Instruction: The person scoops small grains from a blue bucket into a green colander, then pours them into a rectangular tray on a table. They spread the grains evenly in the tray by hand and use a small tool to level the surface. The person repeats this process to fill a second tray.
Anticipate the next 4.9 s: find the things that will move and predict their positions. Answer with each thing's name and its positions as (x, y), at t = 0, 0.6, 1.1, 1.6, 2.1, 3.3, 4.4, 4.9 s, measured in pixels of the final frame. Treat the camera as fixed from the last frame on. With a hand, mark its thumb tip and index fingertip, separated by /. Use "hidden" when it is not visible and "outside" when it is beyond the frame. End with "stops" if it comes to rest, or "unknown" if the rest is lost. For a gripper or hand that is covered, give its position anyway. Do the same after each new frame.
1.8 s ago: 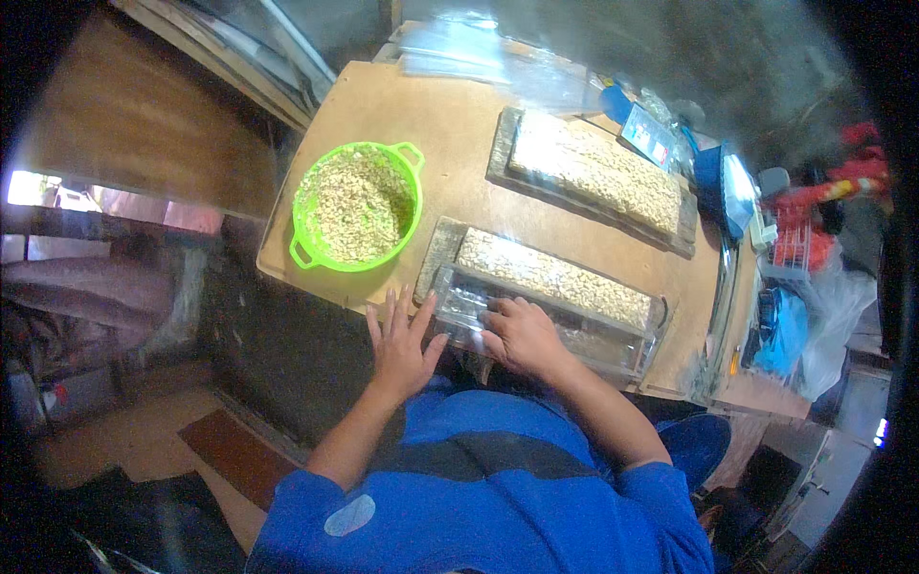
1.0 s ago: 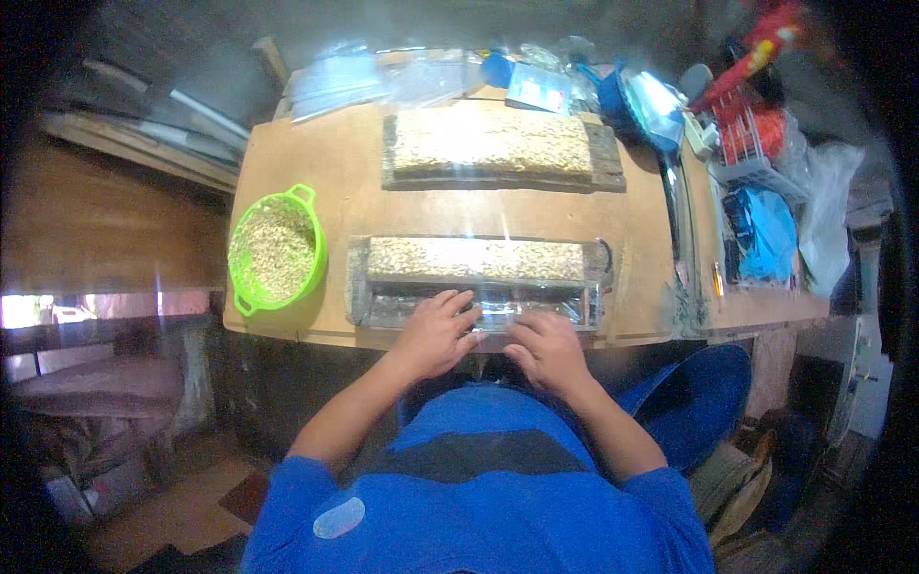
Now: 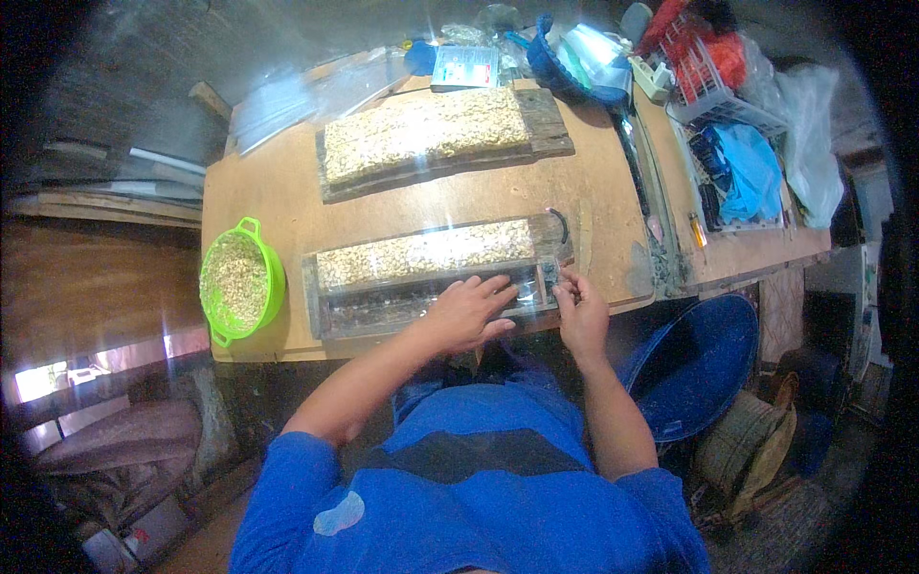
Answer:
flat wooden stick: (586, 238) (586, 238) (586, 238) (586, 238) (586, 238) (598, 245) (534, 287) (534, 287)
clear plastic sheet: (435, 301) (433, 296) (439, 299) (432, 305) (424, 306) (440, 301) (406, 315) (406, 315)
left hand: (508, 324)/(511, 294) (521, 327)/(529, 294) (509, 327)/(513, 295) (424, 330)/(421, 303) (380, 329)/(346, 288) (376, 337)/(331, 286) (358, 346)/(300, 312) (240, 333)/(245, 329)
right hand: (557, 291)/(564, 271) (553, 287)/(576, 257) (574, 282)/(595, 259) (486, 315)/(489, 295) (512, 306)/(529, 260) (579, 303)/(587, 293) (573, 307)/(572, 305) (622, 299)/(624, 292)

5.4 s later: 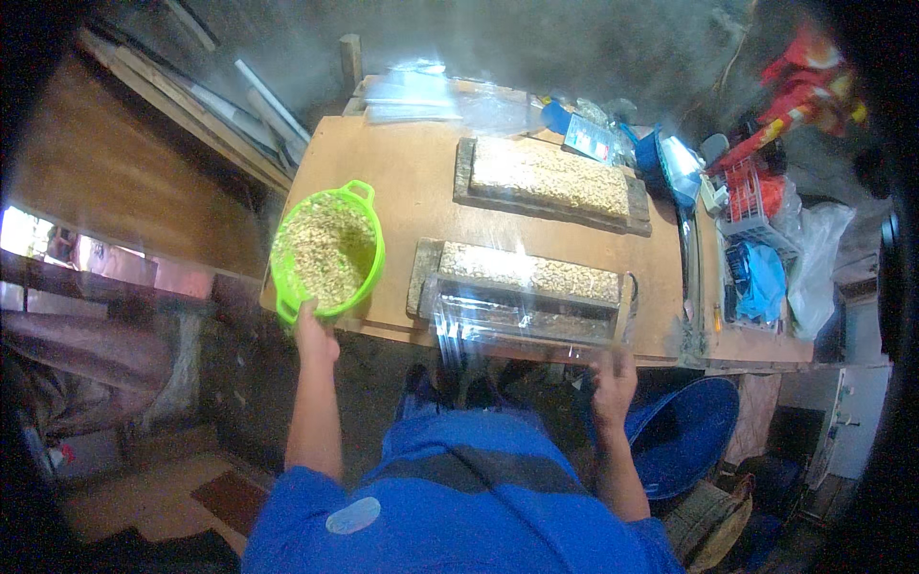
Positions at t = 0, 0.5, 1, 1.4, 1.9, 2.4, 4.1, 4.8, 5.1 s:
green colander: (327, 254) (450, 373) (483, 377) (476, 369) (485, 365) (529, 373) (490, 372) (563, 415) (584, 422)
left hand: (311, 296)/(311, 288) (385, 402)/(392, 377) (394, 362)/(421, 360) (389, 347)/(421, 349) (397, 339)/(434, 343) (444, 335)/(474, 343) (390, 343)/(426, 347) (509, 389)/(522, 384) (535, 426)/(534, 376)
right hand: (603, 354)/(605, 345) (503, 452)/(532, 343) (541, 408)/(573, 338) (514, 384)/(562, 334) (524, 385)/(569, 337) (573, 385)/(610, 345) (536, 380)/(566, 342) (624, 462)/(643, 416) (634, 465)/(636, 433)

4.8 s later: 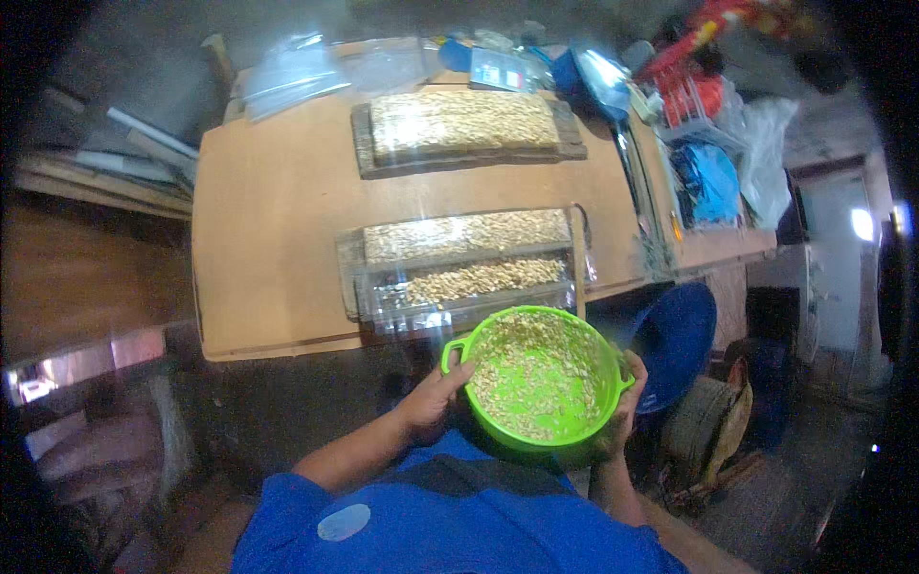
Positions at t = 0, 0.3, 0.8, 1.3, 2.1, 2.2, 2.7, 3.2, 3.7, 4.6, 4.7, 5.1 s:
green colander: (540, 377) (555, 374) (565, 373) (578, 393) (567, 334) (565, 334) (518, 334) (512, 291) (577, 296) (533, 299) (529, 296) (508, 299)
left hand: (473, 363)/(485, 350) (512, 395)/(495, 338) (530, 395)/(515, 353) (521, 344)/(514, 317) (564, 271)/(569, 247) (562, 270)/(565, 247) (572, 270)/(560, 248) (572, 271)/(558, 251) stops
right hand: (620, 412)/(626, 349) (629, 403)/(621, 365) (577, 425)/(571, 411) (566, 410)/(578, 431) (555, 331)/(577, 353) (547, 327)/(565, 338) (503, 320)/(510, 337) (505, 289)/(511, 298) (514, 281)/(521, 287) (512, 300)/(514, 307) (505, 297)/(510, 303) (517, 305)/(517, 312)

